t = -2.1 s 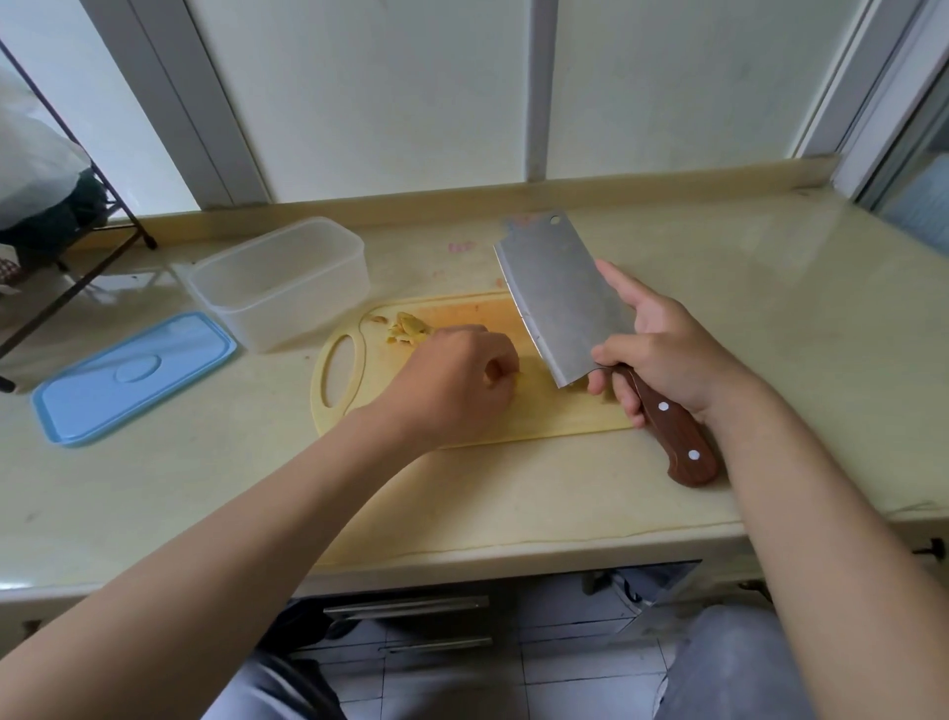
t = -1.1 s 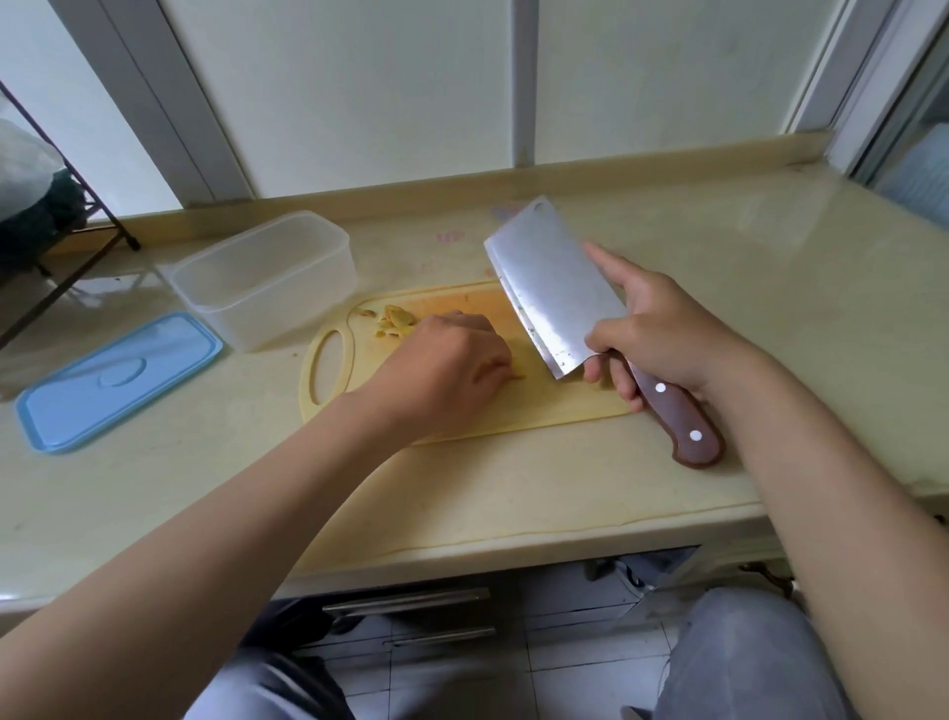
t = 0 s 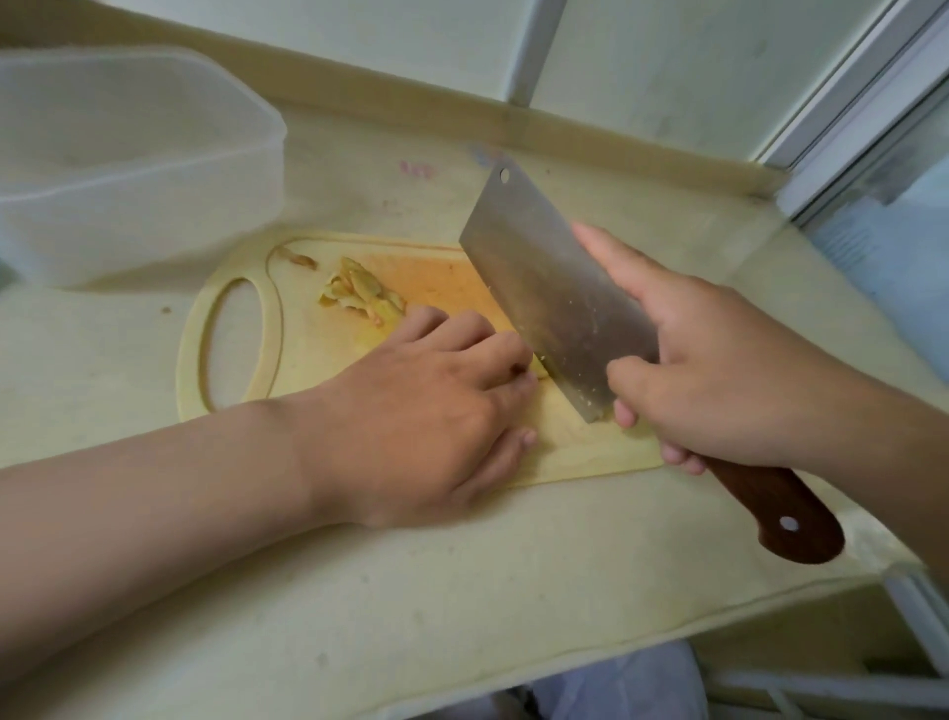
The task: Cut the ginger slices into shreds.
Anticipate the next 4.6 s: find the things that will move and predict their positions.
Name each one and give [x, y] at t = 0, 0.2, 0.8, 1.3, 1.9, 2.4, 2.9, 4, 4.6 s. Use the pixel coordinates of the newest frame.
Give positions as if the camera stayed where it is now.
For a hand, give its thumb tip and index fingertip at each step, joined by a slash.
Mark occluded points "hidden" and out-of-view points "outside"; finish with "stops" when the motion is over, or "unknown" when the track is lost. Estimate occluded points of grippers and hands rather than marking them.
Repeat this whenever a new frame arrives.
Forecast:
steel cleaver with wooden handle: [577, 322] [581, 323] [549, 291] [532, 283] [539, 282] [528, 284] [532, 297] [550, 308] [517, 285]
yellow ginger slice: [535, 368] [538, 368] [533, 368] [525, 369] [511, 366] [509, 366] [505, 365] [502, 365] [498, 359]
left hand: [528, 424]/[505, 383] [522, 423]/[508, 386] [516, 423]/[508, 386] [516, 419]/[506, 382] [514, 413]/[504, 381] [520, 416]/[512, 378] [516, 416]/[512, 376] [511, 419]/[524, 367] [500, 408]/[502, 375]
right hand: [616, 356]/[553, 204] [621, 361]/[566, 205] [585, 336]/[541, 171] [574, 329]/[514, 170] [580, 336]/[528, 168] [573, 327]/[511, 168] [578, 337]/[507, 179] [605, 361]/[555, 186] [562, 331]/[494, 173]

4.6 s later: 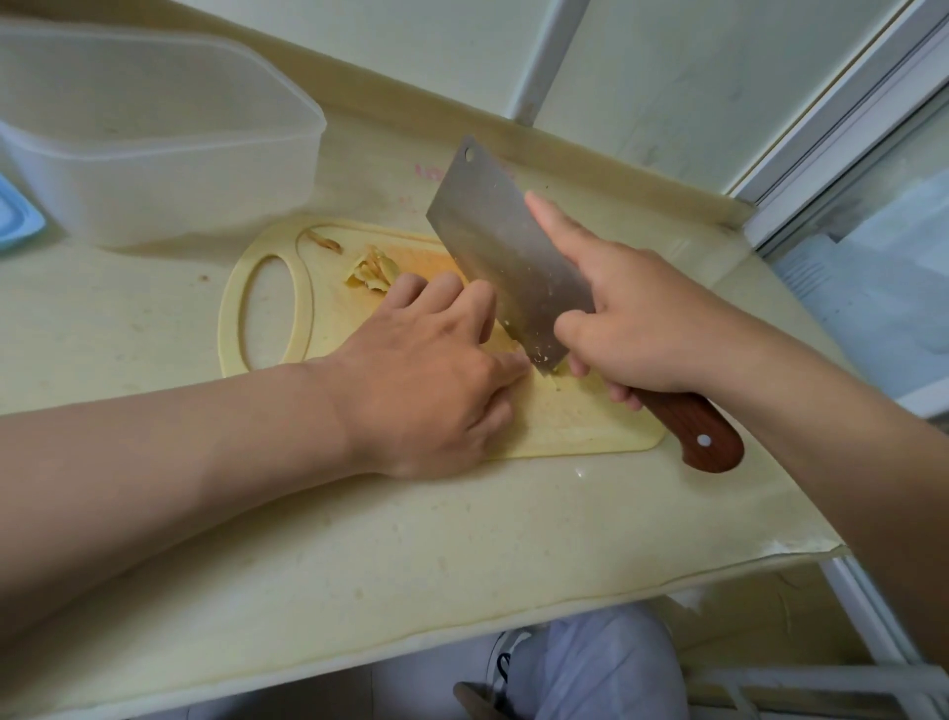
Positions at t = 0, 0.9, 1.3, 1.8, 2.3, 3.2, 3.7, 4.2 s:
steel cleaver with wooden handle: [531, 279] [560, 315] [605, 299] [615, 291] [578, 300] [590, 306] [643, 330] [646, 343]
yellow ginger slice: [510, 344] [564, 410] [619, 376] [635, 362] hidden hidden hidden hidden
yellow ginger slice: hidden hidden hidden hidden [449, 330] [521, 370] [557, 391] hidden
left hand: [515, 384]/[509, 362] [470, 361]/[451, 356] [464, 365]/[445, 358] [471, 370]/[446, 356] [467, 352]/[450, 294] [525, 349]/[526, 345] [531, 338]/[543, 338] [535, 372]/[512, 386]
right hand: [568, 322]/[517, 179] [599, 355]/[565, 212] [642, 333]/[607, 215] [653, 315]/[614, 206] [600, 344]/[591, 212] [609, 355]/[619, 230] [665, 366]/[660, 240] [675, 378]/[668, 248]

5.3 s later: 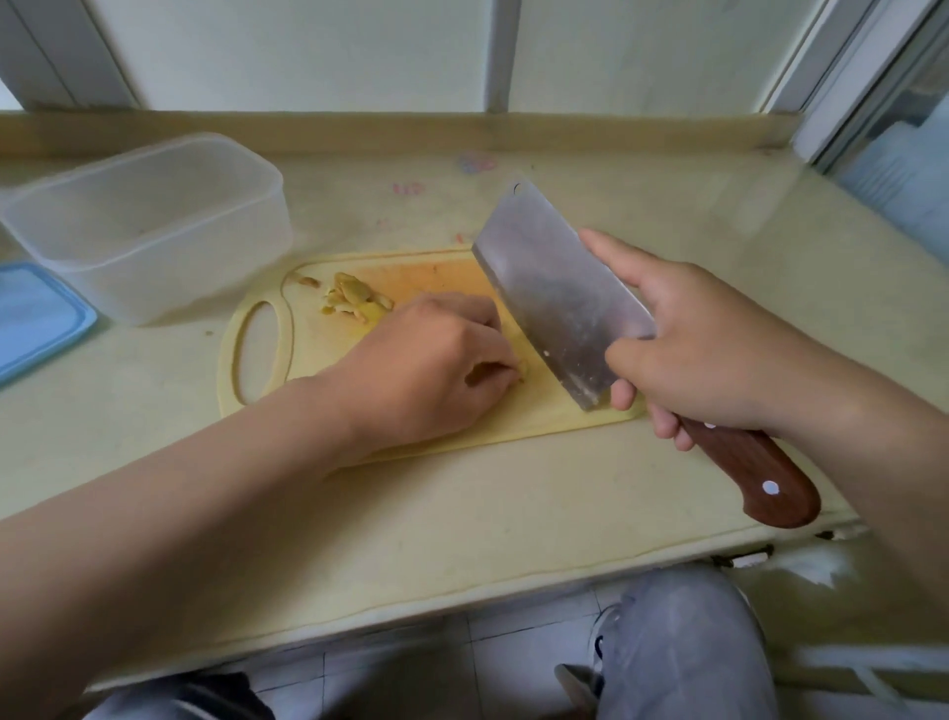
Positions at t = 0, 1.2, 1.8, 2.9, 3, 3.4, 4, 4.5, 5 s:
steel cleaver with wooden handle: [583, 319] [561, 299] [531, 285] [540, 309] [527, 299] [546, 295] [516, 287] [540, 293] [515, 295]
left hand: [509, 367]/[507, 375] [513, 378]/[510, 375] [515, 381]/[514, 374] [513, 380]/[517, 376] [513, 381]/[521, 373] [510, 379]/[511, 378] [514, 382]/[521, 375] [510, 381]/[510, 377] [505, 376]/[489, 383]
right hand: [621, 343]/[576, 211] [601, 339]/[551, 198] [568, 318]/[507, 186] [576, 338]/[503, 211] [568, 323]/[500, 199] [592, 343]/[535, 195] [562, 317]/[495, 190] [586, 338]/[532, 193] [560, 324]/[486, 202]

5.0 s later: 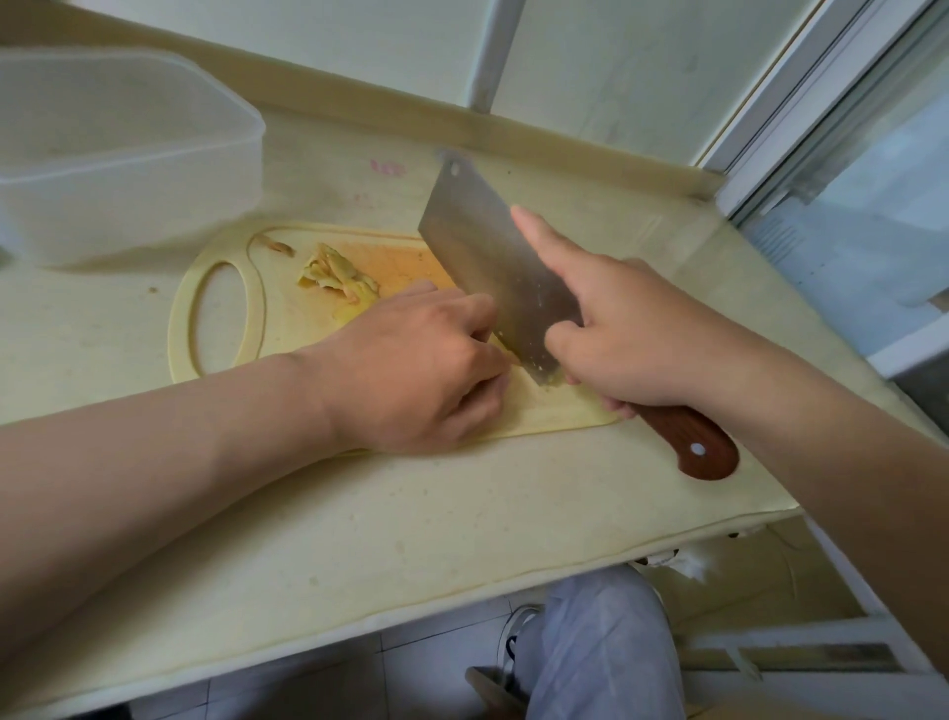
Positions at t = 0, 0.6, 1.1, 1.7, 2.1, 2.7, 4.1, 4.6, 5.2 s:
steel cleaver with wooden handle: [520, 292] [532, 254] [550, 308] [579, 266] [530, 221] [531, 225] [547, 227] [553, 222] [551, 236]
yellow ginger slice: [512, 356] [536, 365] [560, 389] [589, 336] hidden hidden hidden hidden hidden
yellow ginger slice: hidden hidden hidden hidden hidden [371, 306] [490, 328] [501, 335] [515, 344]
left hand: [509, 372]/[480, 379] [493, 367]/[462, 367] [442, 316]/[406, 342] [435, 312]/[399, 338] [418, 281]/[408, 269] [406, 314]/[428, 301] [465, 295]/[469, 292] [488, 338]/[465, 335] [498, 358]/[495, 358]
right hand: [562, 326]/[504, 195] [566, 296]/[554, 155] [588, 335]/[555, 218] [610, 289]/[573, 184] [551, 256]/[544, 149] [554, 270]/[549, 147] [574, 273]/[572, 148] [582, 269]/[576, 144] [583, 277]/[568, 156]

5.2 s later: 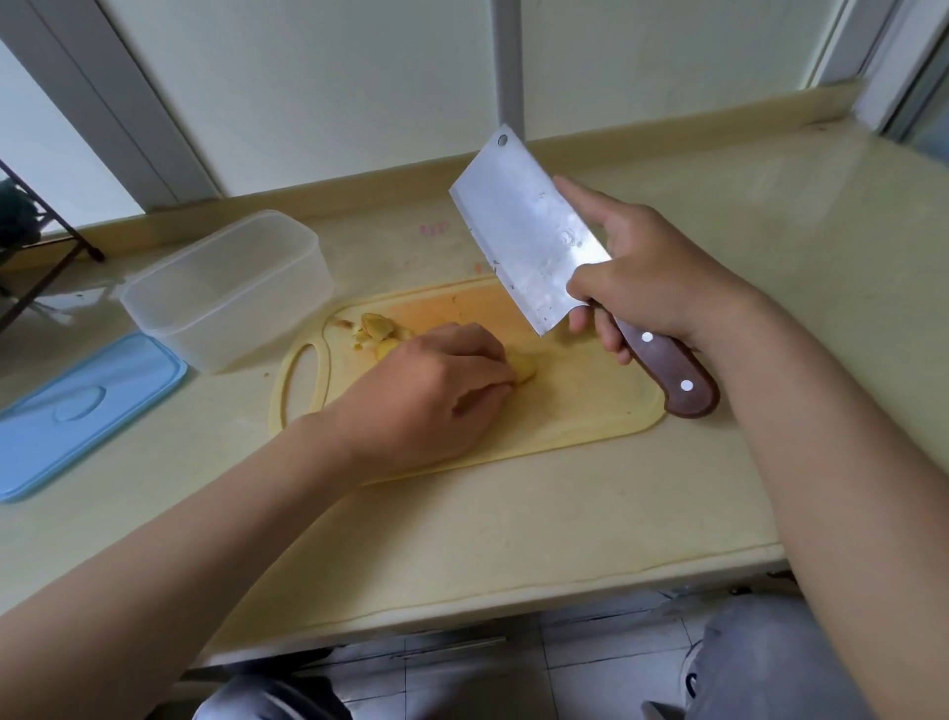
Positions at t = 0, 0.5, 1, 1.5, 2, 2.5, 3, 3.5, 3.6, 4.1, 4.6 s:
steel cleaver with wooden handle: [547, 254] [562, 310] [534, 318] [538, 328] [510, 314] [520, 326] [519, 315] [505, 303] [512, 313] [505, 294] [488, 304]
yellow ginger slice: [517, 367] [509, 366] [504, 378] [501, 383] stops
left hand: [503, 383]/[512, 381] [499, 410]/[500, 381] [489, 443]/[505, 400] [491, 446]/[520, 384] [490, 445]/[527, 384] stops
right hand: [588, 284]/[547, 174] [602, 321]/[523, 210] [577, 342]/[488, 241] [589, 359]/[503, 238] [549, 335]/[464, 234] [568, 351]/[477, 244] [575, 357]/[491, 231] [560, 340]/[476, 224] [569, 350]/[480, 232] [558, 341]/[488, 215] [531, 325]/[454, 223]

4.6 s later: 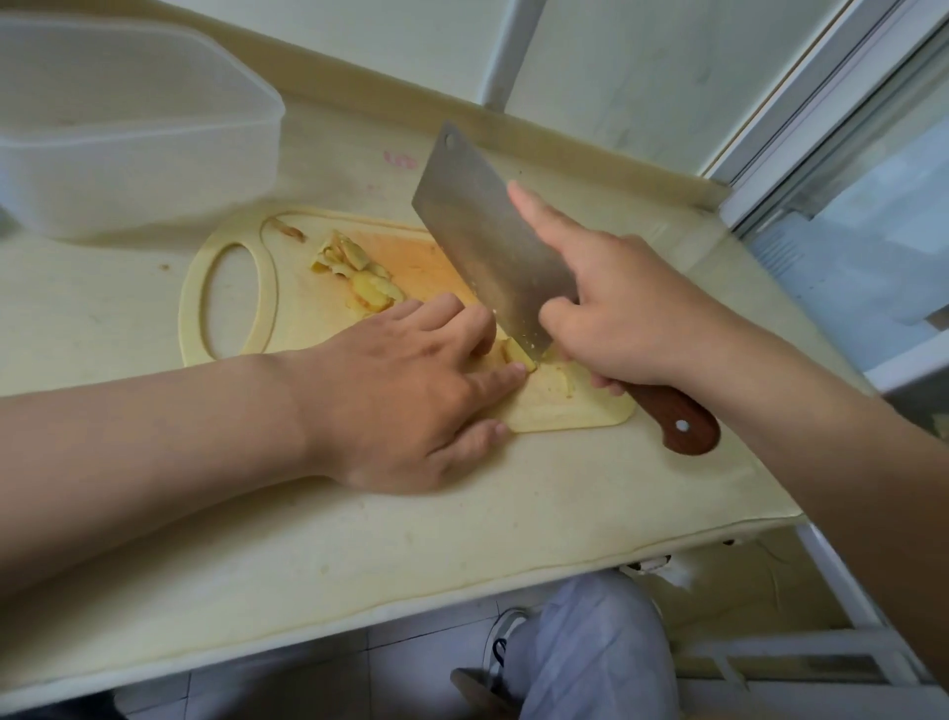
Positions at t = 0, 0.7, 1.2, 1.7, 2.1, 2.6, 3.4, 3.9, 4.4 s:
steel cleaver with wooden handle: [517, 266] [517, 262] [503, 265] [538, 287] [526, 260] [509, 274] [543, 289] [485, 252] [558, 284]
left hand: [509, 419]/[527, 354] [510, 416]/[535, 347] [513, 413]/[537, 348] [511, 413]/[533, 351] [511, 411]/[538, 345] [512, 412]/[533, 349] [510, 413]/[530, 349] [505, 411]/[498, 365] [507, 405]/[509, 354]
right hand: [559, 301]/[508, 164] [561, 307]/[517, 161] [549, 300]/[485, 166] [585, 335]/[537, 189] [569, 320]/[539, 162] [556, 310]/[491, 175] [586, 342]/[550, 196] [533, 291]/[475, 151] [596, 337]/[576, 184]

